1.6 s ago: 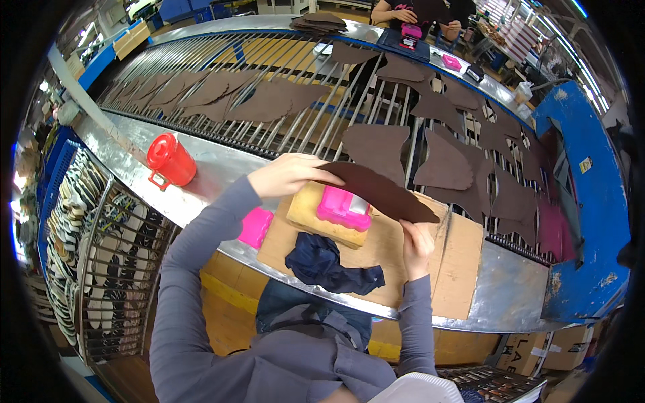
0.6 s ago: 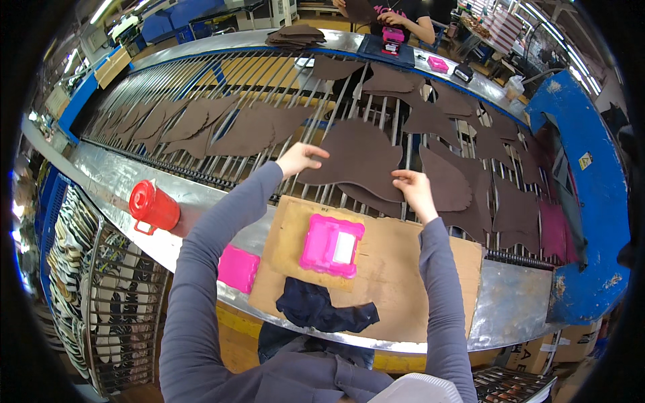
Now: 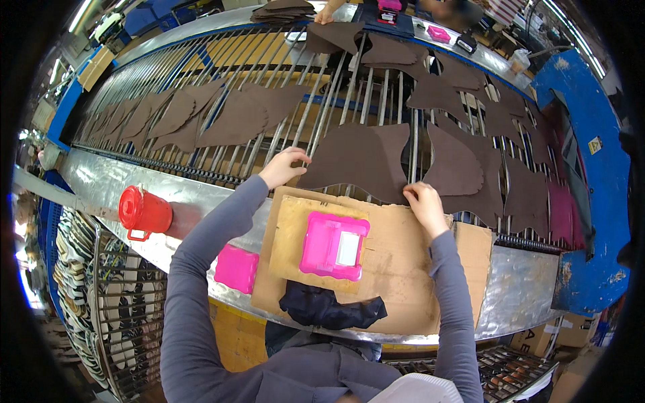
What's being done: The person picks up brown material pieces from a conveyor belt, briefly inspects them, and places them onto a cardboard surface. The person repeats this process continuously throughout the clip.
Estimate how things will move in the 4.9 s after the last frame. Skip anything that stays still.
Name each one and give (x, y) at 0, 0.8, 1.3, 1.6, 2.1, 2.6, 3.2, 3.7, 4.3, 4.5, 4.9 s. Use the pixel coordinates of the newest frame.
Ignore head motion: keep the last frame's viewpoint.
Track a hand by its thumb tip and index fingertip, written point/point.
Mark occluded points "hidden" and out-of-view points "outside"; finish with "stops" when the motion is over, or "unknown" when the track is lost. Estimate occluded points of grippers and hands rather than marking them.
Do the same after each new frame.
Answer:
brown scalloped material piece: (350, 161) (366, 175) stops
brown scalloped material piece: (238, 120) (238, 120) (200, 114) (105, 68) (260, 282) (269, 203) (312, 230) (428, 262) (510, 286) (475, 172) (392, 122)
left hand: (304, 173)/(309, 164) (254, 137)/(252, 135) (210, 106)/(199, 108) (82, 111)/(69, 102) (212, 300)/(186, 268) (218, 220)/(217, 207) (256, 232)/(256, 219) (369, 250)/(377, 236) (457, 207)/(470, 204) (437, 121)/(465, 83) (263, 136)/(263, 131)
right hand: (407, 193)/(407, 190) (434, 225)/(435, 214) (432, 227)/(431, 213) (412, 214)/(441, 186) (402, 272)/(402, 257) (349, 242)/(350, 232) (376, 251)/(379, 244) (432, 269)/(438, 263) (543, 272)/(558, 252) (504, 183)/(504, 173) (406, 144)/(406, 137)

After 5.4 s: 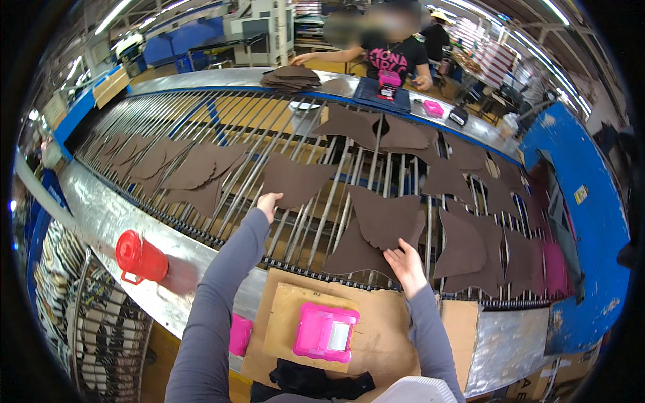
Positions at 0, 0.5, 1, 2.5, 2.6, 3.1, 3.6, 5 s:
brown scalloped material piece: (294, 180) (266, 134) (345, 254) (395, 328) (413, 330) (468, 319) (394, 228) (397, 239)
left hand: (281, 193)/(277, 190) (244, 137)/(232, 112) (246, 297)/(240, 247) (333, 323)/(338, 311) (353, 327)/(355, 312) (396, 305)/(415, 280) (156, 300)/(154, 288) (210, 219)/(210, 211)
right hand: (398, 240)/(396, 238) (433, 267)/(453, 237) (406, 295)/(410, 273) (404, 334)/(413, 325) (421, 339)/(430, 331) (490, 333)/(492, 325) (400, 251)/(403, 242) (472, 312)/(471, 296)

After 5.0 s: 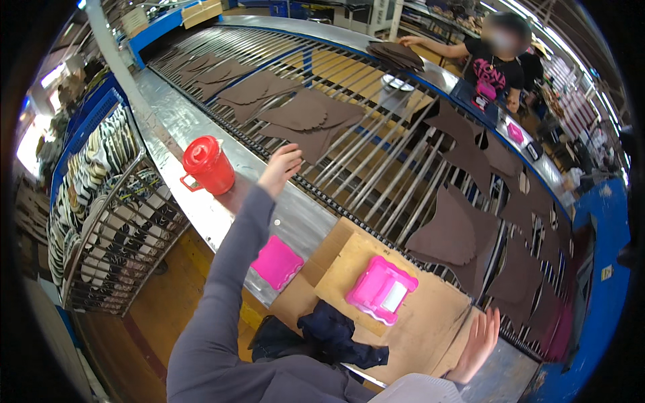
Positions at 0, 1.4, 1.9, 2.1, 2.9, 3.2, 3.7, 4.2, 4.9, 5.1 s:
brown scalloped material piece: (296, 112) (409, 181) (373, 194) (367, 202) (411, 281) (446, 309) (522, 315) (440, 186) (408, 200) (407, 202)
left hand: (296, 152)/(296, 146) (292, 254)/(279, 203) (283, 230)/(292, 220) (279, 232)/(288, 223) (347, 262)/(360, 261) (389, 282)/(401, 284) (464, 295)/(473, 296) (408, 179)/(427, 173) (383, 186)/(397, 178) (382, 184)/(393, 173)
right hand: (494, 324)/(497, 310) (457, 289)/(473, 268) (406, 282)/(406, 268) (399, 283)/(397, 270) (425, 318)/(424, 309) (444, 337)/(446, 331) (517, 356)/(525, 346) (482, 169)/(467, 163) (499, 350)/(504, 340) (495, 360)/(500, 351)

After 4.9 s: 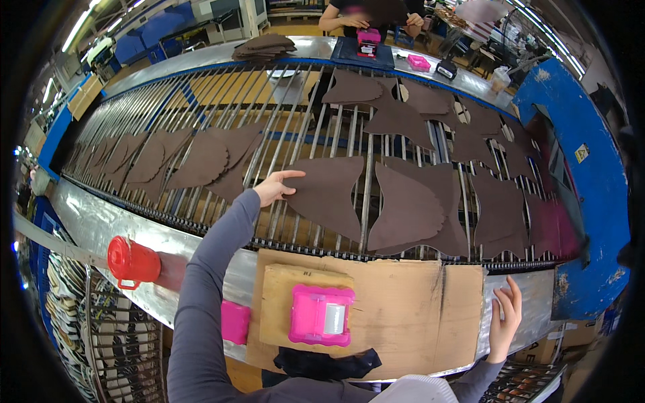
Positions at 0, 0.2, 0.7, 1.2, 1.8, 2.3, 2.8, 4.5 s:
brown scalloped material piece: (201, 161) (201, 161) (204, 159) (271, 141) (312, 198) (261, 249) (294, 257) (332, 203)
left hand: (295, 191)/(306, 175) (294, 189)/(300, 171) (223, 176)/(220, 175) (241, 153)/(242, 147) (219, 291)/(233, 257) (198, 294)/(203, 287) (219, 292)/(227, 288) (298, 209)/(304, 199)
right hand: (497, 302)/(497, 291) (497, 313)/(498, 302) (484, 310)/(483, 301) (452, 320)/(451, 311) (402, 288)/(392, 283) (335, 302)/(321, 298) (358, 307)/(343, 301) (374, 232)/(372, 219)

